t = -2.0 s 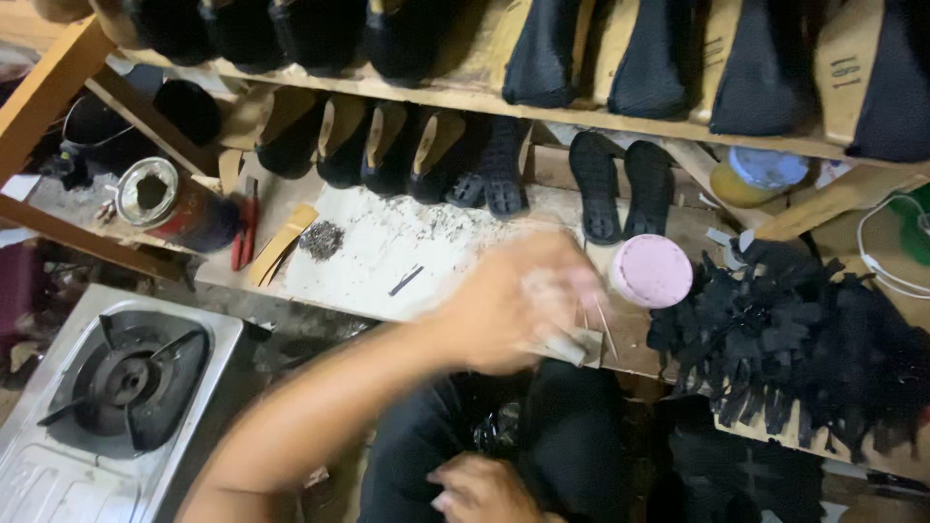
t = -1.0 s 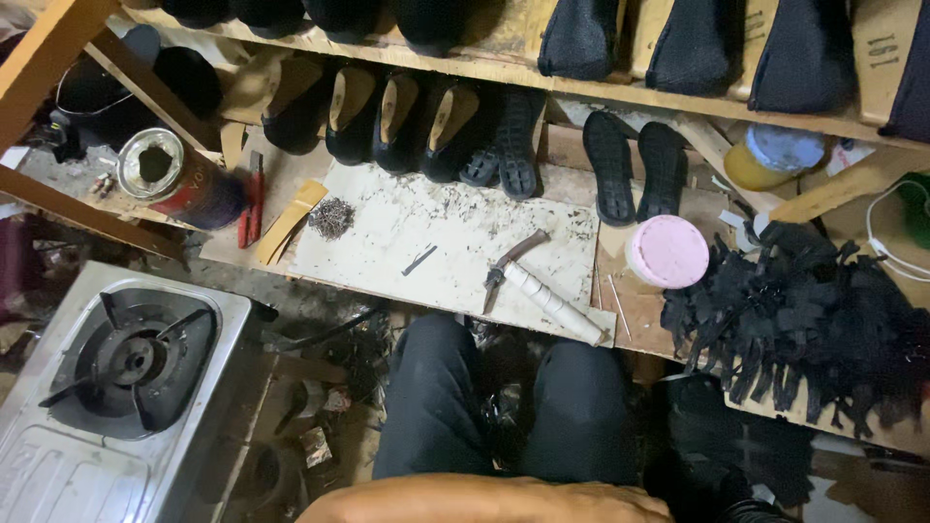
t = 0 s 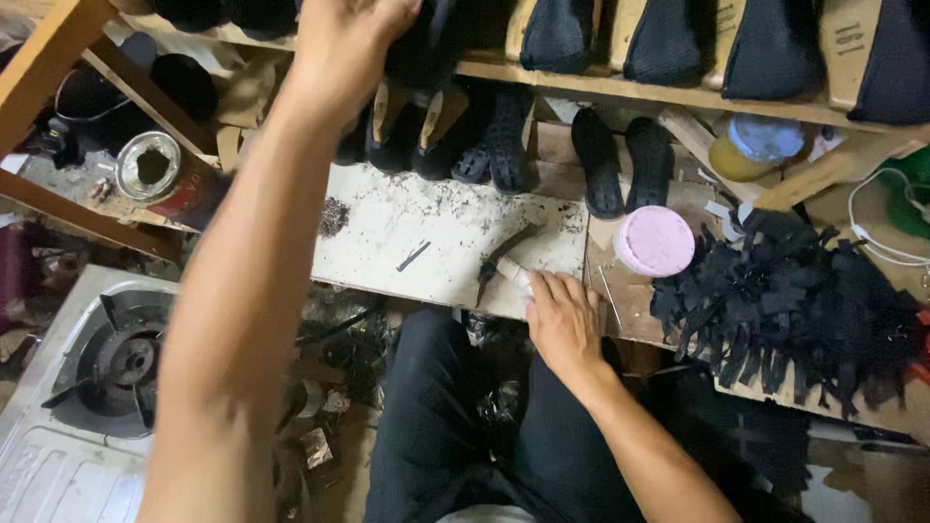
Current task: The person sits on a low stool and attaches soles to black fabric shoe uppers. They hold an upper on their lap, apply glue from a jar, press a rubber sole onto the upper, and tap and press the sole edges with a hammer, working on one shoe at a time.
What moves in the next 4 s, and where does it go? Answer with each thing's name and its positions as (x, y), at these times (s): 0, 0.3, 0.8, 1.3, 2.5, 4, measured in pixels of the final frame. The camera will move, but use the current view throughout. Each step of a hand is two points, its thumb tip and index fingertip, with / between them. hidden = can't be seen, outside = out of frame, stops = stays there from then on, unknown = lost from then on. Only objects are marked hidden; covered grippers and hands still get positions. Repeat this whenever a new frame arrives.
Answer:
hammer with white wrapped handle: (526, 279) (546, 293) (556, 437) (628, 411) outside (568, 296)
black soled shoe on wooden last: (460, 253) (480, 360) (508, 473) (498, 466) (515, 473) (494, 432)
right hand: (530, 303)/(532, 270) (550, 304)/(544, 281) (552, 458)/(546, 408) (659, 429)/(670, 400) outside (546, 307)/(541, 283)

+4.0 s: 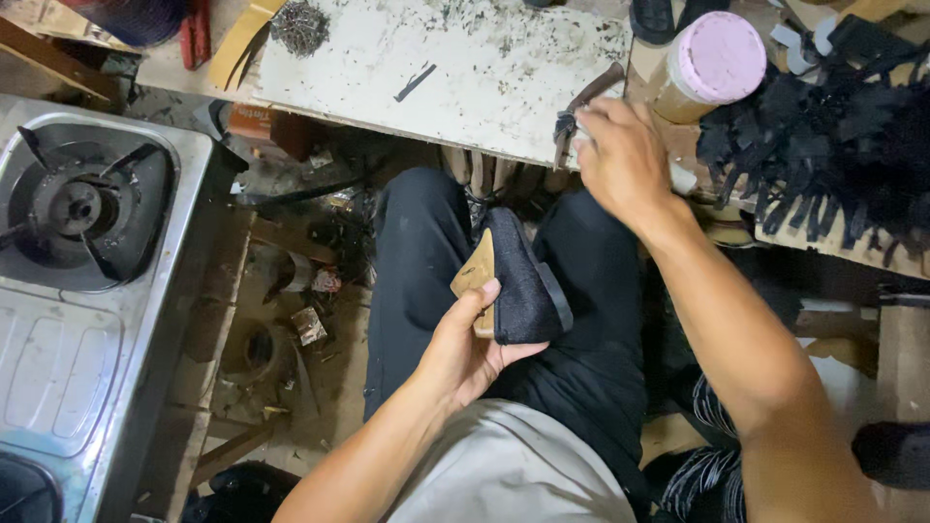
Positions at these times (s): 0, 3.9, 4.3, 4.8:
hammer with white wrapped handle: (599, 138) (619, 152) stops
black soled shoe on wooden last: (511, 283) outside outside hidden
black fabric shoe upper on wooden last: hidden outside outside (575, 209)
left hand: (492, 284)/(518, 275) (529, 255)/(511, 255) (523, 263)/(509, 258) (511, 271)/(512, 235)
right hand: (577, 144)/(573, 113) outside outside (700, 314)/(669, 227)

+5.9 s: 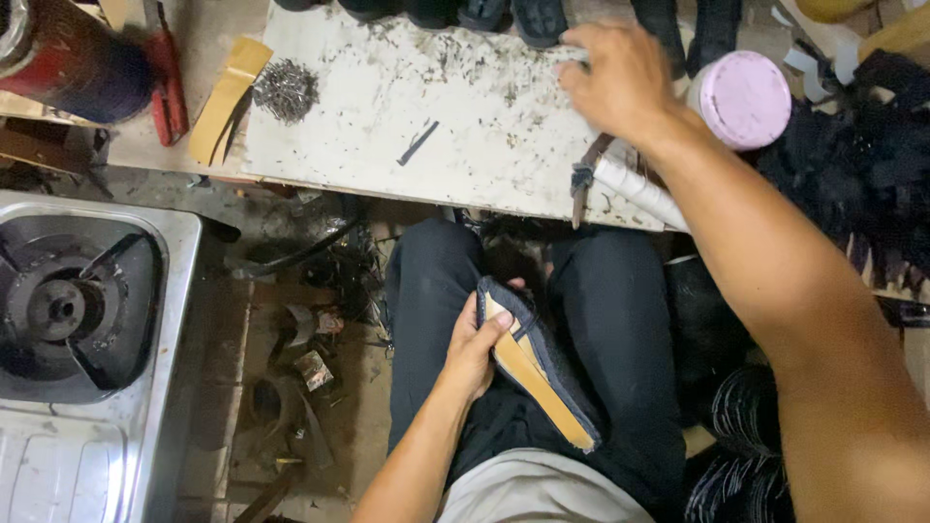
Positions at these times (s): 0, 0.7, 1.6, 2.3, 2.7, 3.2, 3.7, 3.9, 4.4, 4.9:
black fabric shoe upper on wooden last: (538, 370) (546, 364) (530, 374) (533, 371) (532, 372) (540, 380) (552, 381) (560, 380) (563, 389) (565, 403)
black rubber sole: (658, 29) (661, 1) (621, 319) (624, 318) (634, 297) (639, 316) (606, 420) (581, 413) (577, 412) (579, 432)
left hand: (510, 317)/(514, 285) (520, 308)/(519, 280) (499, 320)/(501, 296) (500, 319)/(501, 294) (502, 321)/(501, 294) (506, 334)/(492, 300) (503, 338)/(534, 306) (518, 347)/(550, 313) (523, 361)/(552, 319) (545, 398)/(543, 338)
right hand: (564, 60)/(566, 32) outside (633, 354)/(647, 317) (668, 357)/(655, 332) (677, 347)/(672, 324) (645, 337)/(655, 307) (629, 434)/(620, 414) (601, 427)/(595, 414) (597, 423)/(591, 408) (595, 438)/(589, 421)

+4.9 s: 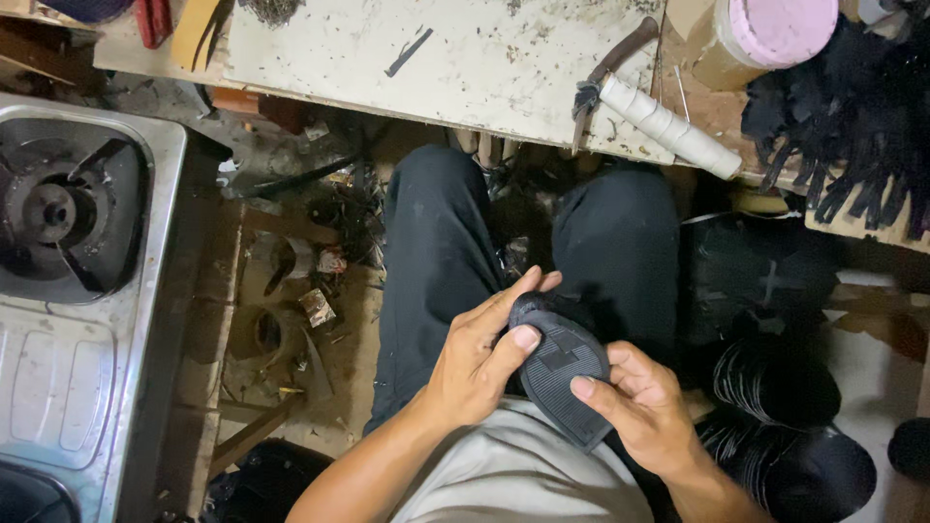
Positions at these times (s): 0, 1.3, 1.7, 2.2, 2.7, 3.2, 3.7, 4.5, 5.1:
black fabric shoe upper on wooden last: (552, 346) (510, 367) (517, 376) (524, 381) (533, 379) (562, 297) (561, 292) (566, 279) (564, 298)
black rubber sole: (564, 375) (501, 398) (506, 417) (516, 416) (525, 415) (561, 320) (557, 332) (561, 310) (560, 322)
left hand: (527, 333)/(533, 273) (462, 369)/(469, 346) (448, 382)/(452, 355) (491, 399)/(494, 363) (494, 400)/(494, 373) (536, 350)/(528, 309) (550, 313)/(538, 278) (563, 273)/(539, 252) (564, 288)/(569, 240)
right hand: (583, 386)/(579, 369) (510, 405)/(528, 404) (550, 435)/(549, 420) (549, 427)/(558, 408) (559, 418)/(567, 392) (592, 301)/(596, 271) (573, 325)/(589, 295) (578, 295)/(597, 278) (578, 309)/(595, 288)

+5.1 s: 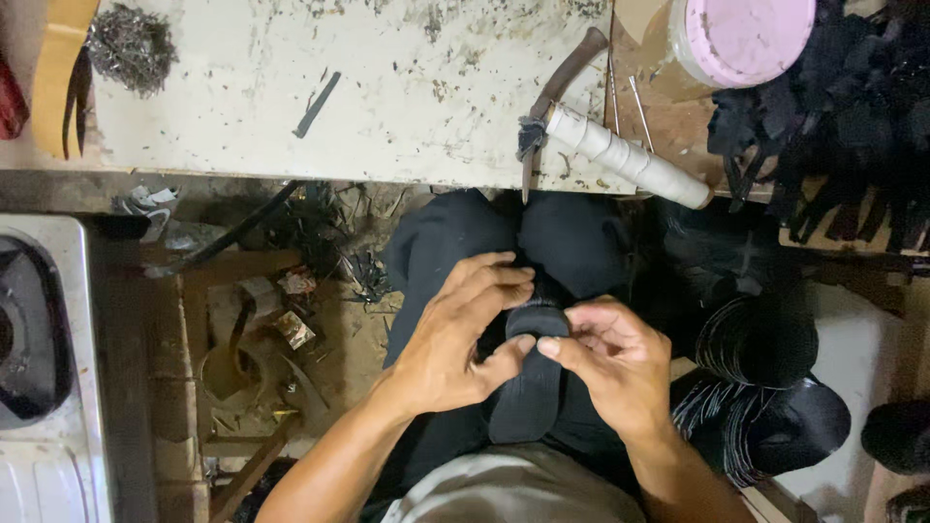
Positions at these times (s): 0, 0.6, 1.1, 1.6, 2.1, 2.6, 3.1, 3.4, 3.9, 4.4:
black fabric shoe upper on wooden last: (530, 346) (521, 401) (513, 418) (463, 419) (451, 420) (466, 432) (486, 428) (491, 424) (505, 427) (506, 425)
black rubber sole: (529, 373) (521, 420) (516, 439) (462, 445) (453, 446) (472, 458) (487, 449) (492, 443) (505, 451) (519, 448)
left hand: (526, 349)/(527, 296) (530, 392)/(510, 375) (510, 437)/(489, 401) (438, 446)/(433, 416) (444, 451)/(425, 431) (441, 459)/(421, 448) (471, 462)/(481, 411) (470, 456)/(481, 407) (474, 470)/(495, 407) (519, 452)/(521, 396)
right hand: (549, 343)/(565, 318) (533, 401)/(558, 375) (524, 427)/(542, 405) (493, 447)/(504, 421) (474, 447)/(491, 443) (509, 458)/(520, 431) (499, 451)/(518, 446) (498, 431)/(517, 425) (524, 450)/(531, 414) (525, 437)/(541, 432)

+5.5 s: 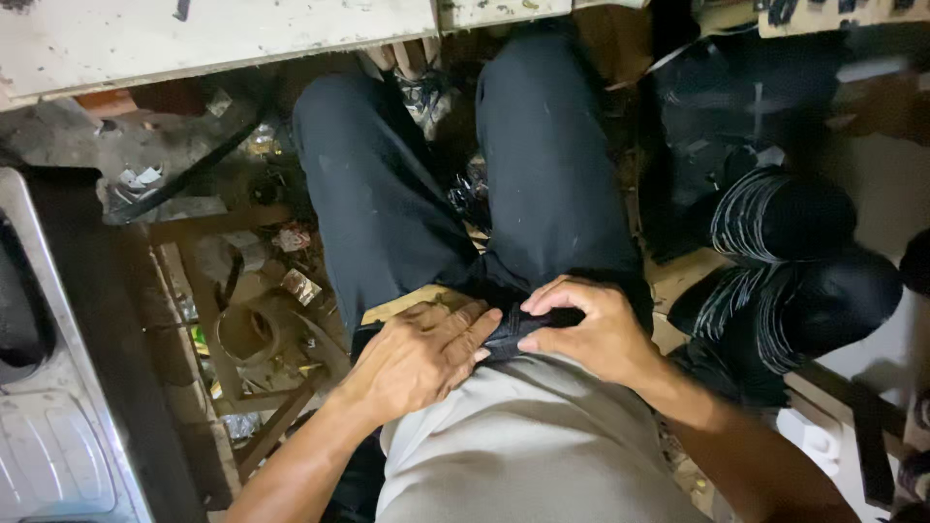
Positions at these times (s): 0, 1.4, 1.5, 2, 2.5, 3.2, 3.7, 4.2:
hammer with white wrapped handle: outside outside outside outside outside outside (626, 259) (646, 262)
black fabric shoe upper on wooden last: (480, 320) (491, 252) (490, 251) (475, 267) (457, 273) (477, 266) (491, 263) (477, 235)
black rubber sole: (501, 338) (489, 255) (487, 254) (435, 277) (418, 278) (501, 249) (522, 250) (513, 215)
left hand: (481, 359)/(493, 309) (469, 254)/(438, 186) (460, 250)/(433, 182) (435, 227)/(347, 102) (342, 208)/(359, 104) (421, 149)/(452, 122) (459, 146)/(476, 154) (476, 140)/(479, 134)
right hand: (524, 345)/(533, 315) (492, 282)/(494, 222) (499, 284)/(497, 205) (508, 304)/(509, 247) (505, 299)/(476, 233) outside (573, 233)/(563, 205) (583, 223)/(575, 217)

